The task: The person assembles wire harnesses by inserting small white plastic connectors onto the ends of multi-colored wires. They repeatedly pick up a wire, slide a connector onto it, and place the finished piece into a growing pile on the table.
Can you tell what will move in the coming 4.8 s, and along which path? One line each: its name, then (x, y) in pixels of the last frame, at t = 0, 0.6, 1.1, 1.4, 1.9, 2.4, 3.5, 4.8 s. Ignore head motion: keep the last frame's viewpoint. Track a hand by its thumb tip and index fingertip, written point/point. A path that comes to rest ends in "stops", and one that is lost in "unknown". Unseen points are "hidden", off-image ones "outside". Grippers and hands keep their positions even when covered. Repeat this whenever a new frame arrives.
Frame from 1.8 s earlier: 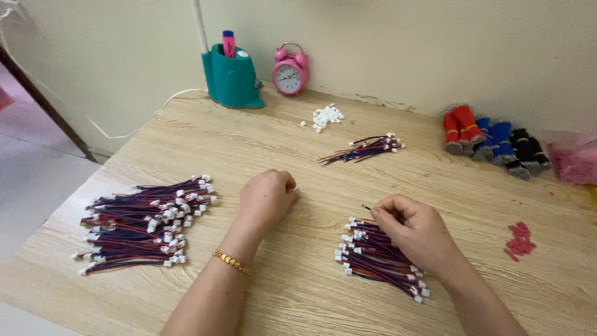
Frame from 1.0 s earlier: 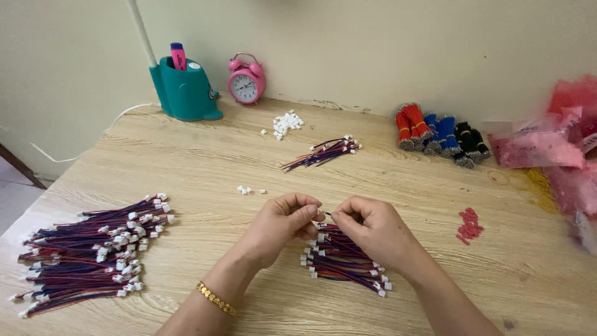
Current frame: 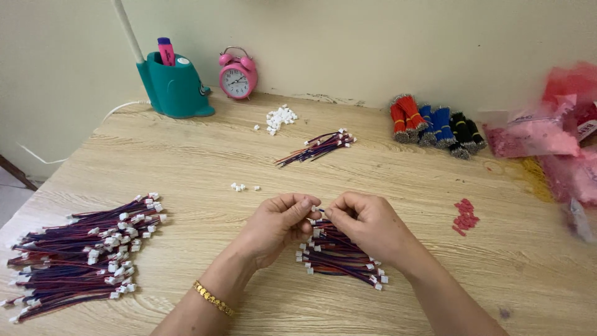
left hand: (309, 199)/(318, 202) (315, 206)/(320, 206) (318, 207)/(324, 209) (306, 192)/(316, 197) (310, 202)/(314, 204) (311, 202)/(315, 195) stops
right hand: (330, 211)/(330, 217) (331, 216)/(331, 222) (328, 214)/(328, 223) (331, 212)/(329, 219) (321, 217)/(317, 213) (327, 213)/(330, 218) (327, 212)/(333, 220) (324, 209)/(326, 216)

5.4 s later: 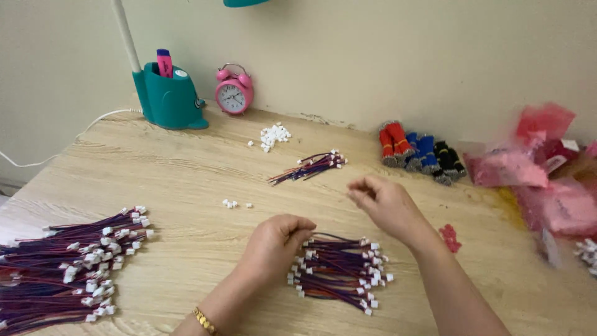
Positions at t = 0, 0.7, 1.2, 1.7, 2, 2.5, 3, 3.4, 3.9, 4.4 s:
multi-colored wire set: hidden (316, 168) (341, 191) (345, 206) (348, 215) (321, 221) (323, 216) (320, 214) (321, 216) (316, 218)
left hand: (310, 233)/(314, 228) (314, 242)/(316, 240) (343, 210)/(337, 185) (360, 220)/(360, 225) (322, 218)/(323, 227) (316, 226)/(318, 226) (301, 204)/(309, 212) (312, 213)/(314, 216) (313, 214)/(314, 215) (253, 191)/(255, 187)
right hand: (348, 193)/(348, 189) (331, 169)/(332, 167) (354, 195)/(354, 192) (360, 217)/(355, 213) (371, 208)/(368, 209) (328, 218)/(321, 215) (333, 215)/(329, 224) (330, 212)/(327, 220) (325, 218)/(319, 218) (320, 221)/(321, 226)

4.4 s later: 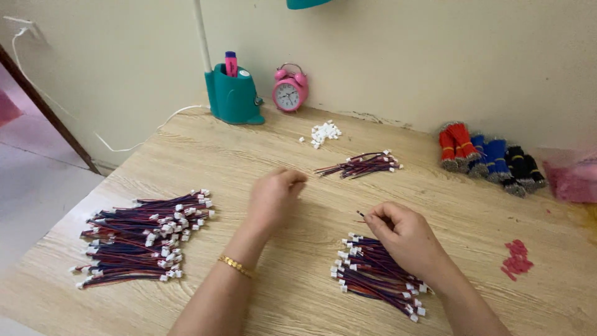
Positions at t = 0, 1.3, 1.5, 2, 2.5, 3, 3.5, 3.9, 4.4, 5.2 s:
left hand: (303, 183)/(305, 180) (355, 206)/(361, 203) (355, 206)/(359, 204) (356, 206)/(362, 207) (357, 206)/(361, 205) (359, 207)/(363, 207) (361, 209)/(364, 207) (363, 211)/(366, 208) (364, 215)/(365, 213) (353, 203)/(356, 205)
right hand: (368, 218)/(368, 223) (376, 219)/(377, 226) (378, 219)/(377, 226) (375, 218)/(376, 220) (376, 220)/(377, 222) (376, 221)/(379, 224) (378, 218)/(376, 223) (376, 219)/(376, 225) (379, 217)/(377, 223) (370, 218)/(367, 211)

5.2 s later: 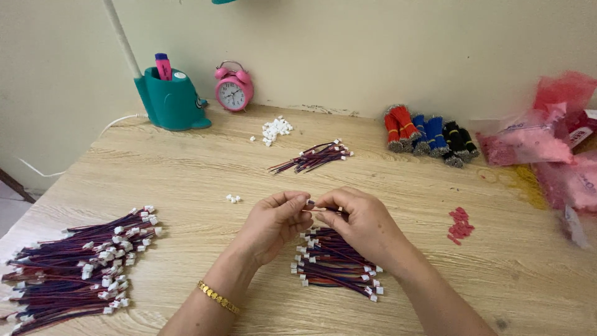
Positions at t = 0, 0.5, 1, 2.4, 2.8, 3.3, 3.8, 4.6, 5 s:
multi-colored wire set: (325, 209) (315, 208) (316, 205) (316, 207) (342, 228) (343, 227) hidden hidden hidden
multi-colored wire set: hidden hidden hidden hidden hidden (327, 163) (328, 186) (335, 216) (331, 214)
left hand: (304, 197)/(308, 198) (306, 198)/(310, 197) (305, 199)/(307, 195) (310, 205)/(312, 197) (313, 221)/(317, 227) (313, 221)/(318, 226) (326, 205)/(324, 189) (331, 221)/(336, 223) (316, 221)/(320, 218)
right hand: (318, 211)/(315, 204) (316, 208)/(317, 206) (319, 208)/(325, 211) (320, 209)/(324, 212) (357, 159)/(351, 157) (349, 157)/(345, 150) (346, 196)/(340, 174) (339, 218)/(331, 198) (350, 215)/(344, 191)

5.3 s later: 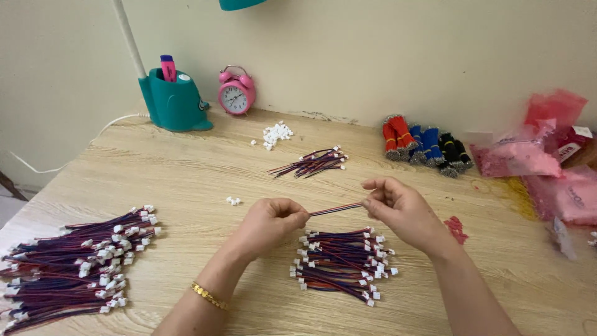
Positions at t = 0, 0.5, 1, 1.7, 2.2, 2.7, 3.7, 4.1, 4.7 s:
multi-colored wire set: (336, 209) (325, 226) (326, 218) (326, 218) (320, 220) (324, 219) (328, 223) stops
left hand: (304, 220)/(307, 219) (319, 230)/(321, 228) (316, 218)/(317, 216) (316, 215)/(320, 219) (242, 200)/(240, 191) (278, 197)/(283, 190) (313, 220)/(321, 212) (314, 219)/(319, 207) (313, 222)/(319, 219)
right hand: (367, 205)/(365, 186) (328, 225)/(324, 230) (335, 219)/(330, 224) (331, 220)/(328, 222) (327, 224)/(326, 229) (330, 225)/(329, 224) (332, 228)/(333, 230) stops

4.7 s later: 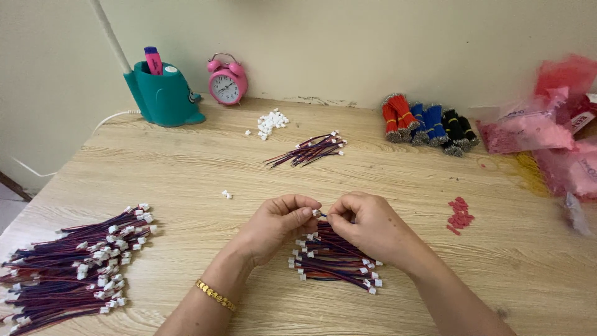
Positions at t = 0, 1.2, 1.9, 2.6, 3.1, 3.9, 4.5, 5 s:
multi-colored wire set: (326, 215) (326, 216) (324, 219) (324, 216) (321, 216) (324, 213) (327, 211) (317, 206)
left hand: (310, 212)/(317, 208) (316, 215)/(321, 210) (316, 219)/(319, 205) (316, 215)/(317, 201) (314, 217)/(316, 203) (320, 215)/(319, 200) (312, 208)/(310, 193) (309, 205)/(310, 193)
right hand: (329, 219)/(332, 222) (334, 218)/(336, 221) (330, 222)/(332, 223) (328, 221)/(330, 222) (327, 221)/(327, 222) (327, 215)/(330, 219) (321, 222)/(318, 211) (321, 211)/(328, 211)

